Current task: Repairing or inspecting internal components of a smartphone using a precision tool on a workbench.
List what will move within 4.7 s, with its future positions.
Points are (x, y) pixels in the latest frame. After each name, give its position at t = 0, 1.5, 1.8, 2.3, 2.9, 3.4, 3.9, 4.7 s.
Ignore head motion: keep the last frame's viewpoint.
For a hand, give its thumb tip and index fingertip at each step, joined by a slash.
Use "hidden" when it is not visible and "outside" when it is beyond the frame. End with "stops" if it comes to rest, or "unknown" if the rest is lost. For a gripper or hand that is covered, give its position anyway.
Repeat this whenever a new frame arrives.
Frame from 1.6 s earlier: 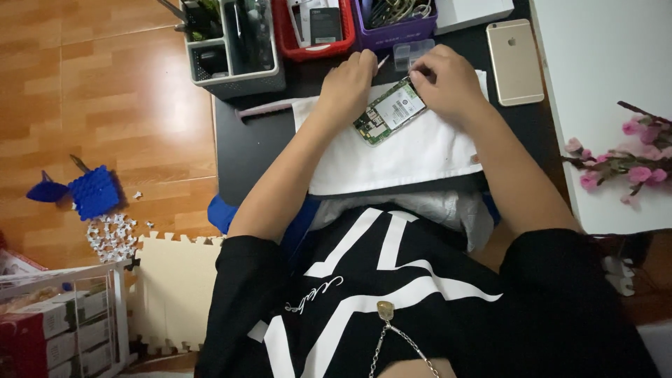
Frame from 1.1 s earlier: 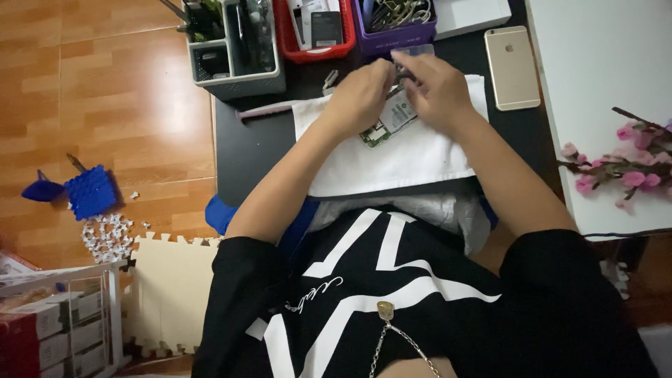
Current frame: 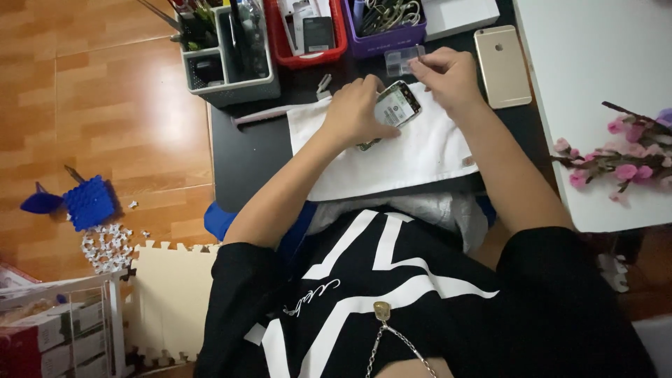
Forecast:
opened smartphone with exposed circuit board: (386, 113) (387, 128) stops
small metal screwdriver bit: (419, 54) (443, 56) (442, 57) (450, 56) stops
green and black precision screwdriver: hidden hidden hidden (157, 20) (408, 81) (407, 82) (438, 60) (437, 61)
left hand: (398, 136)/(379, 95) (215, 10)/(213, 5) (186, 40)/(182, 39) (129, 20)/(137, 28) (382, 87)/(370, 88) (383, 90)/(371, 90) (389, 96)/(389, 92) (400, 111)/(387, 95)
right hand: (411, 63)/(410, 62) (457, 48)/(455, 47) (452, 45)/(459, 35) (452, 42)/(459, 31) (411, 74)/(405, 81) (414, 72)/(411, 82) (456, 40)/(443, 53) (453, 41)/(443, 53)

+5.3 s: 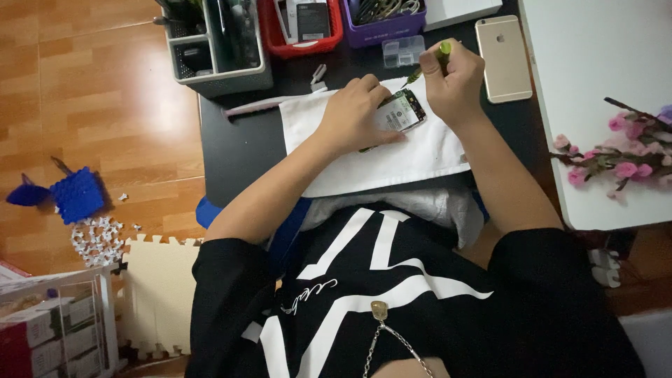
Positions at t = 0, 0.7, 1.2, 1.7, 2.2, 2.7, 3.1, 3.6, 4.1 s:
green and black precision screwdriver: (424, 66) (424, 67) (420, 65) (414, 65) (413, 65) (412, 67) (414, 66) (414, 66) (409, 68)
left hand: (402, 141)/(387, 100) (402, 140)/(388, 98) (403, 139)/(387, 99) (401, 140)/(387, 100) (402, 141)/(385, 101) (402, 140)/(387, 99) (402, 139)/(388, 100) (404, 140)/(388, 100) (388, 91)/(381, 89)
right hand: (422, 55)/(428, 64) (420, 52)/(428, 62) (411, 59)/(416, 58) (411, 63)/(414, 22) (409, 58)/(409, 34) (402, 61)/(405, 41) (402, 63)/(408, 46) (410, 58)/(410, 34) (412, 65)/(417, 31)

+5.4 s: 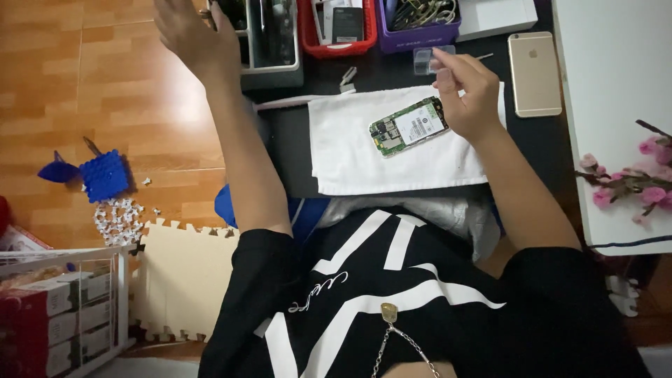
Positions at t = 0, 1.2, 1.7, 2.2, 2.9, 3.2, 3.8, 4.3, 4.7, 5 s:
green and black precision screwdriver: hidden (212, 7) (392, 99) (414, 109) (412, 113) (410, 115) (410, 117) (418, 117) (381, 78) (335, 28)
left hand: (209, 2)/outside outside (387, 55)/(390, 50) (420, 90)/(428, 73) (416, 84)/(426, 78) (416, 87)/(427, 83) (413, 90)/(430, 90) (417, 95)/(433, 98) (430, 114)/(438, 106) (305, 22)/(319, 31)
right hand: (442, 70)/(433, 52) (439, 70)/(428, 60) (405, 121)/(387, 109) (396, 135)/(397, 147) (394, 151)/(399, 150) (394, 150)/(399, 146) (391, 144)/(395, 133) (390, 132)/(417, 132) (399, 114)/(429, 126) (429, 95)/(422, 102)

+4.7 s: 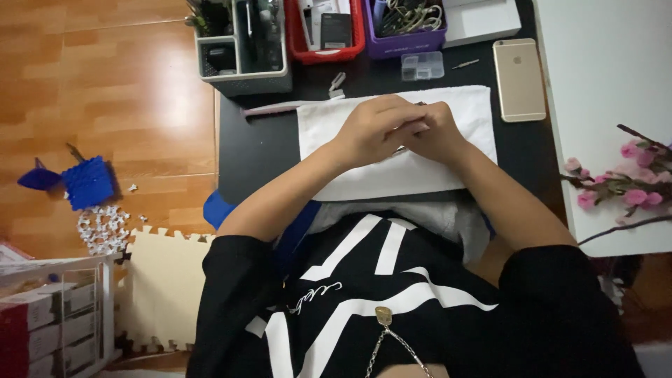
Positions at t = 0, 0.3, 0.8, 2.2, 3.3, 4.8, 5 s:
green and black precision screwdriver: (373, 85) (326, 36) (208, 17) (198, 23) (192, 25) hidden hidden
left hand: (422, 121)/(430, 113) (296, 30)/(310, 39) outside (209, 17)/(206, 15) (208, 16)/(186, 7) (421, 151)/(426, 114) (417, 155)/(426, 113)
right hand: (391, 120)/(421, 132) (421, 101)/(414, 109) (429, 86)/(423, 99) (421, 86)/(429, 108) (419, 88)/(427, 109) (472, 63)/(470, 64) (476, 68)/(470, 66)

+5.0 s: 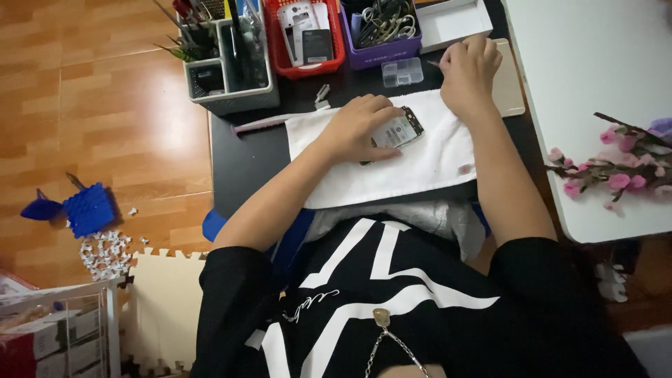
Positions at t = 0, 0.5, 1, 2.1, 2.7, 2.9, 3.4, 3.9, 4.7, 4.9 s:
opened smartphone with exposed circuit board: (388, 134) (384, 123) (384, 123) (384, 124) (383, 123) (383, 124) (384, 123) (384, 124) (379, 124) (379, 125)
small metal screwdriver bit: (436, 64) (419, 69) (407, 88) (399, 91) (392, 95) (392, 94) hidden hidden hidden hidden
left hand: (399, 155)/(404, 115) (392, 139)/(393, 103) (393, 142)/(389, 114) (394, 143)/(388, 118) (395, 144)/(388, 118) (395, 144)/(386, 121) (395, 144)/(387, 121) (395, 143)/(390, 119) (394, 144)/(395, 114) (394, 143)/(392, 119)
right hand: (450, 69)/(444, 67) (420, 68)/(419, 65) (406, 78)/(407, 86) (394, 82)/(403, 87) (389, 86)/(390, 85) (392, 87)/(389, 84) (396, 85)/(391, 87) (400, 87)/(394, 91) (402, 91)/(395, 90) (393, 87)/(391, 87)

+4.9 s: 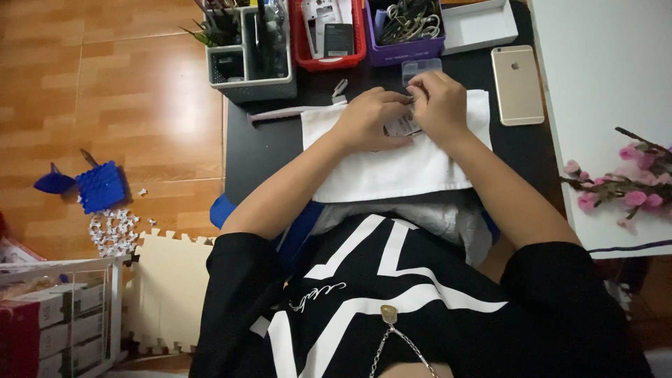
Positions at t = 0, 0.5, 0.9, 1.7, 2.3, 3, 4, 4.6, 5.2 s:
right hand: (413, 86)/(412, 86) (417, 79)/(424, 69) (417, 80)/(424, 71) (419, 79)/(422, 76) (420, 78)/(424, 73) (421, 75)/(424, 70) (417, 80)/(417, 78) (417, 84)/(410, 77) (410, 87)/(414, 81)

